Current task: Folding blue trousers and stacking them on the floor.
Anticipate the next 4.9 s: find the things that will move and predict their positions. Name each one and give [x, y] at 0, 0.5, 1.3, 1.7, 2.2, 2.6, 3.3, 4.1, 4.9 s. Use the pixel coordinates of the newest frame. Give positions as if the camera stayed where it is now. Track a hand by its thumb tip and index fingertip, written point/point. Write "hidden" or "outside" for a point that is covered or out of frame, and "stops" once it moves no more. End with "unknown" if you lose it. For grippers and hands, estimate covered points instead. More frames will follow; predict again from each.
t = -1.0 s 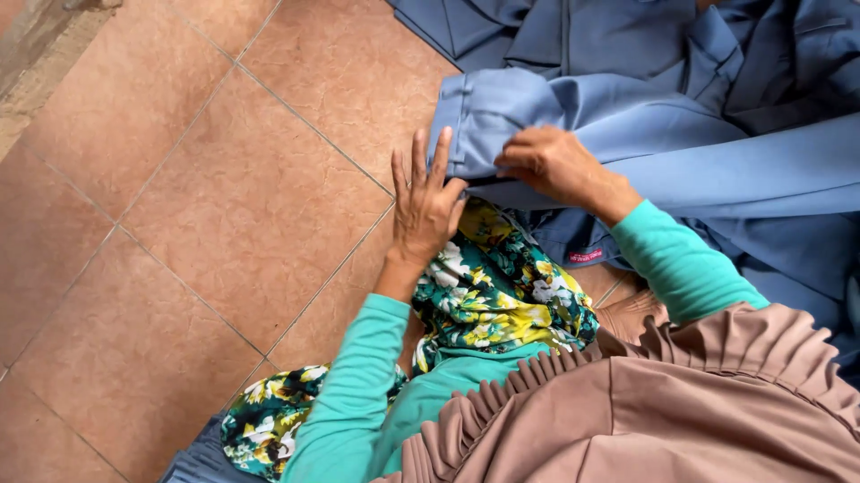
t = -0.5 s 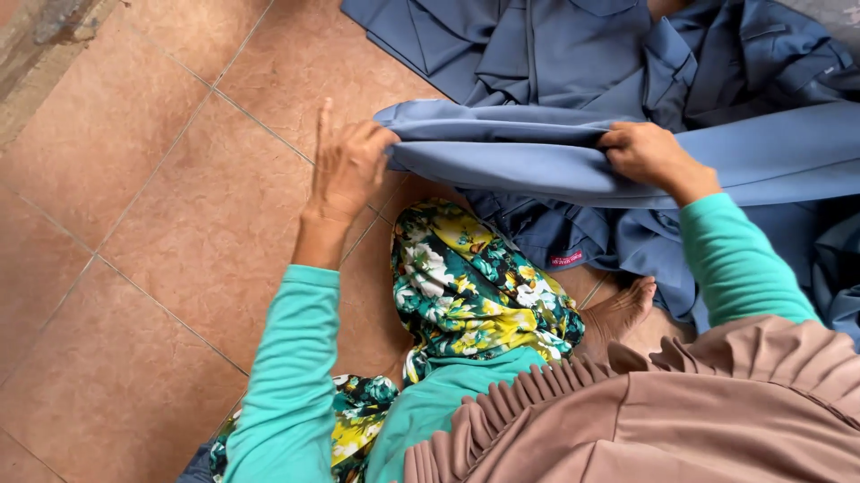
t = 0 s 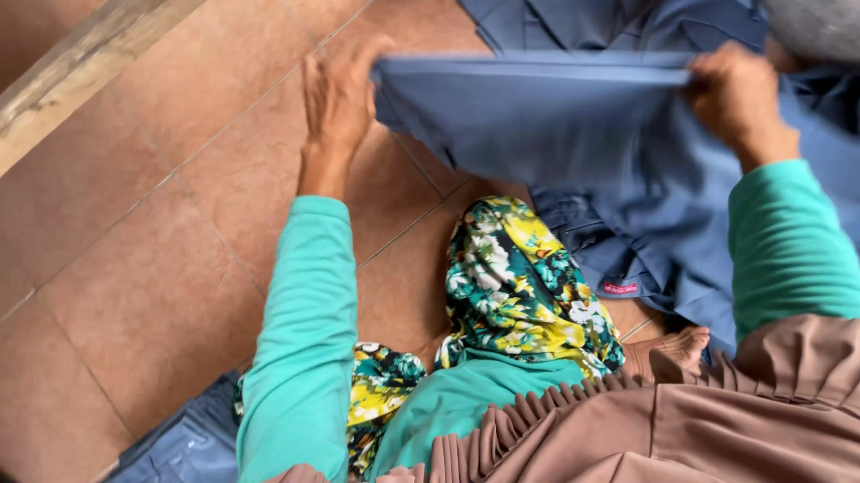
blue trousers: [618, 134] [441, 144] [308, 274] [290, 288] [254, 278] [296, 285] [294, 288] [295, 290] [323, 262]
left hand: [364, 84]/[379, 41] [277, 261]/[279, 264] [305, 305]/[333, 321] [245, 336]/[272, 329] [146, 369]/[171, 345] [231, 381]/[237, 395] [330, 328]/[322, 327] [335, 343]/[338, 328] [423, 255]/[426, 236]
right hand: [691, 96]/[686, 74] [467, 174]/[457, 175] [346, 316]/[333, 311] [423, 252]/[416, 252] [405, 159]/[397, 165] [460, 268]/[436, 253] [440, 221]/[452, 207] [455, 229]/[468, 209] [394, 191]/[382, 156]

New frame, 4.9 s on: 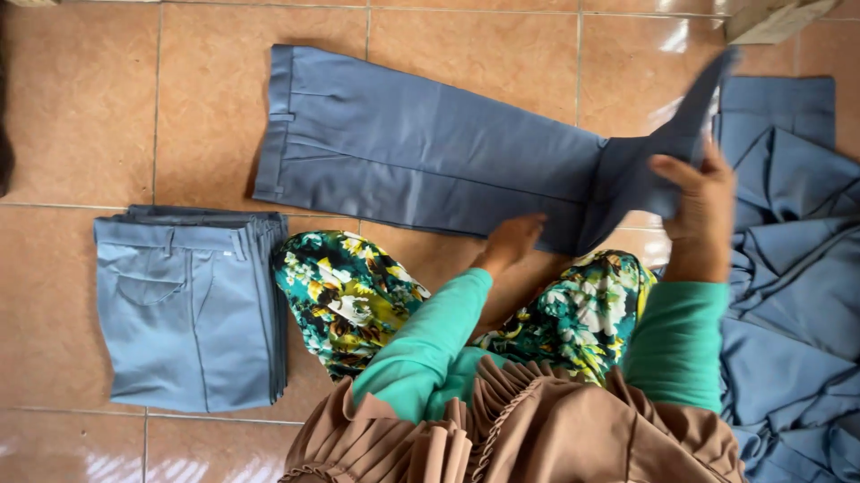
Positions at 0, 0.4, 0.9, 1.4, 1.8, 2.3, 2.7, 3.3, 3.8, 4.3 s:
blue trousers: [470, 164] [414, 158] [407, 163] [453, 160] [449, 176] [410, 186] [473, 187] [478, 195] [332, 138] [149, 255]
left hand: [524, 226]/[537, 215] [413, 193]/[402, 193] [417, 214]/[416, 198] [394, 184]/[393, 178] [401, 211]/[372, 210] [408, 190]/[379, 169] [473, 220]/[466, 253] [468, 235]/[446, 228] [276, 186]/[263, 167] [181, 337]/[155, 343]
right hand: [651, 168]/[670, 133] [498, 195]/[511, 170] [555, 204]/[562, 198] [481, 168]/[490, 133] [451, 247]/[456, 206] [472, 256]/[468, 239] [495, 247]/[485, 259] [560, 216]/[554, 221] [433, 75]/[429, 68] [221, 200]/[239, 174]

